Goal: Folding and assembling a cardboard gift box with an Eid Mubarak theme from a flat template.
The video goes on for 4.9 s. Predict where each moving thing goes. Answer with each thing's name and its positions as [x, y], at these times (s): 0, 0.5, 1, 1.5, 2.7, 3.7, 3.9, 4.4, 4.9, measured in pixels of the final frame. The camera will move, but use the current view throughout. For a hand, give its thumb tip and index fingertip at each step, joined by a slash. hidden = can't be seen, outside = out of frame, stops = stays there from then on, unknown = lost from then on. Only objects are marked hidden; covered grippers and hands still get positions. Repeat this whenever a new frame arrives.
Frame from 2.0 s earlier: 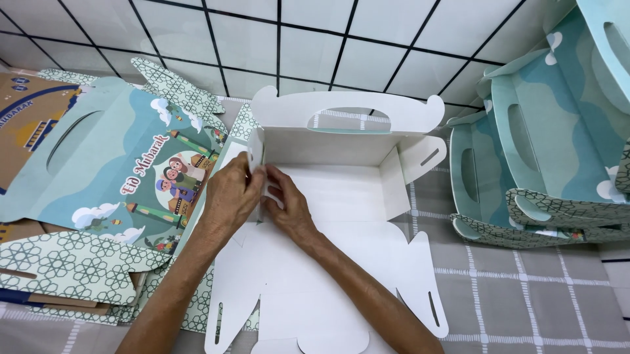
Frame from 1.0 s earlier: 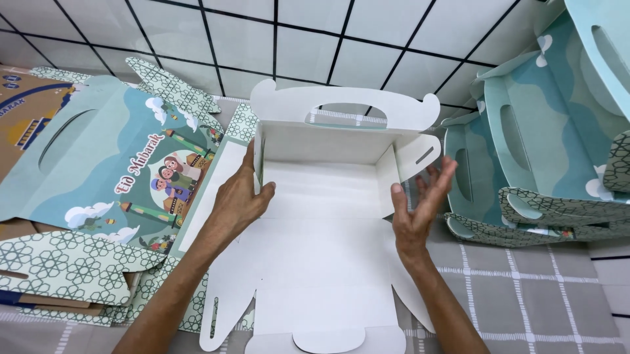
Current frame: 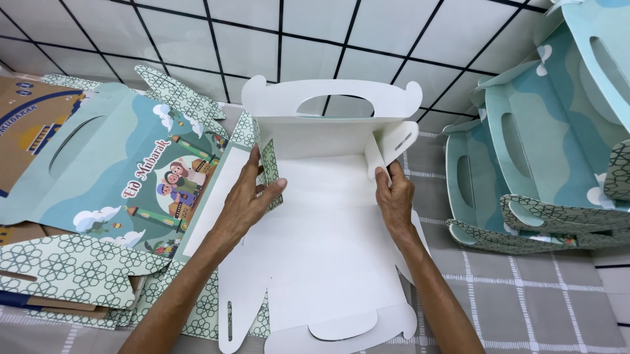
teal and white cardboard gift box: [325, 187] [322, 187] [322, 186] [325, 189] [314, 175] [330, 162] [327, 158] stops
left hand: [287, 178]/[256, 148] [269, 156]/[253, 140] [274, 171]/[224, 123] [265, 176]/[262, 117] [304, 267]/[301, 260] [276, 240]/[349, 218] [308, 253]/[351, 226] [324, 248]/[307, 237] [306, 233]/[297, 229]
right hand: [382, 170]/[379, 165] [386, 176]/[386, 168] [399, 206]/[402, 191] [395, 227]/[389, 213] [342, 257]/[332, 241] [315, 262]/[307, 253] [323, 255]/[308, 251] [338, 252]/[328, 245] [348, 246]/[326, 236]

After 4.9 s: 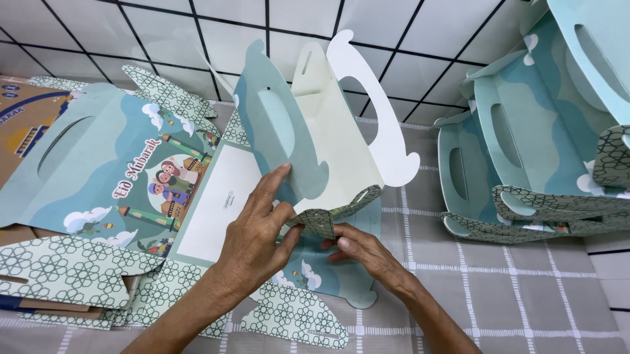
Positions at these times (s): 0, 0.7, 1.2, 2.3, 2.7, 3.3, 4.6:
teal and white cardboard gift box: [315, 152] [313, 150] [314, 146] [318, 145] [320, 142] stops
left hand: [296, 227]/[287, 223] [304, 229]/[296, 222] [294, 216]/[283, 213] [301, 210]/[291, 214] [313, 211]/[305, 207] [325, 203]/[319, 201] [344, 221]/[340, 209]
right hand: [339, 239]/[318, 231] [367, 218]/[369, 201] [342, 216]/[330, 203] [341, 211]/[326, 198] [390, 197]/[397, 178] [374, 195]/[377, 181] [372, 197]/[387, 175]

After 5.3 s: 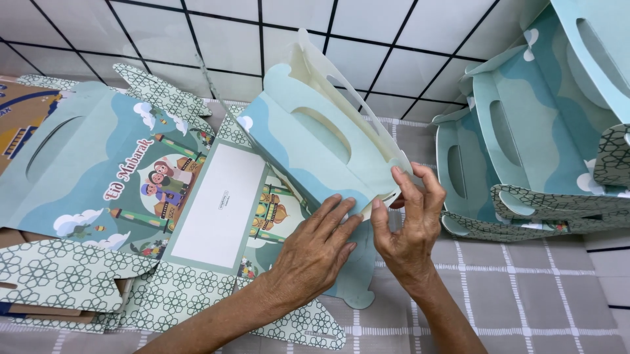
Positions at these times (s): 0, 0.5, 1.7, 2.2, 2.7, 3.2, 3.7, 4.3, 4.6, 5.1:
teal and white cardboard gift box: [320, 148] [310, 157] [352, 212] [366, 242] [347, 195] [348, 190] [352, 192] [348, 199] [353, 192] [354, 189]
left hand: [354, 242]/[359, 213] [353, 253]/[363, 225] [307, 259]/[316, 201] [303, 254]/[319, 192] [312, 285]/[324, 196] [319, 266]/[330, 202] [335, 272]/[342, 204] [346, 273]/[337, 244] [331, 255]/[376, 265] [328, 252]/[349, 274]
right hand: [381, 196]/[396, 171] [408, 180]/[408, 160] [399, 124]/[399, 106] [430, 146]/[441, 128] [390, 101]/[393, 81] [380, 104]/[381, 86] [376, 107]/[380, 90] outside/[364, 340] [373, 319]/[379, 314] [381, 316]/[373, 296]

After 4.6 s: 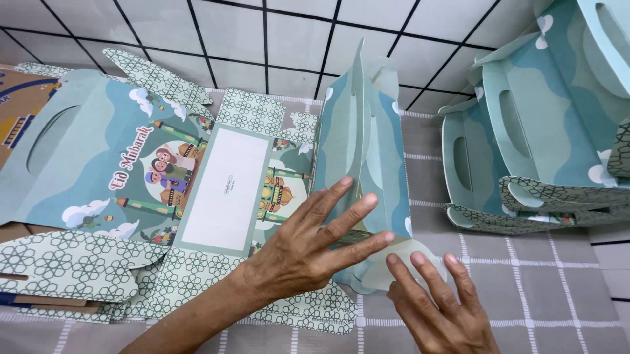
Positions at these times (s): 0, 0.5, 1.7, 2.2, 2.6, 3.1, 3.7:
teal and white cardboard gift box: [362, 165] [363, 162] [384, 162] [387, 168] [392, 168] [384, 162] [382, 155]
left hand: [344, 229]/[391, 235] [341, 225]/[366, 243] [355, 228]/[375, 221] [344, 224]/[363, 220] [343, 223]/[363, 220] [341, 224]/[365, 223] [328, 227]/[385, 219]
right hand: [388, 289]/[394, 284] [395, 287]/[387, 268] [386, 243]/[388, 247] [387, 244]/[386, 247] [388, 242]/[398, 246] [369, 230]/[365, 219] [384, 232]/[400, 206]

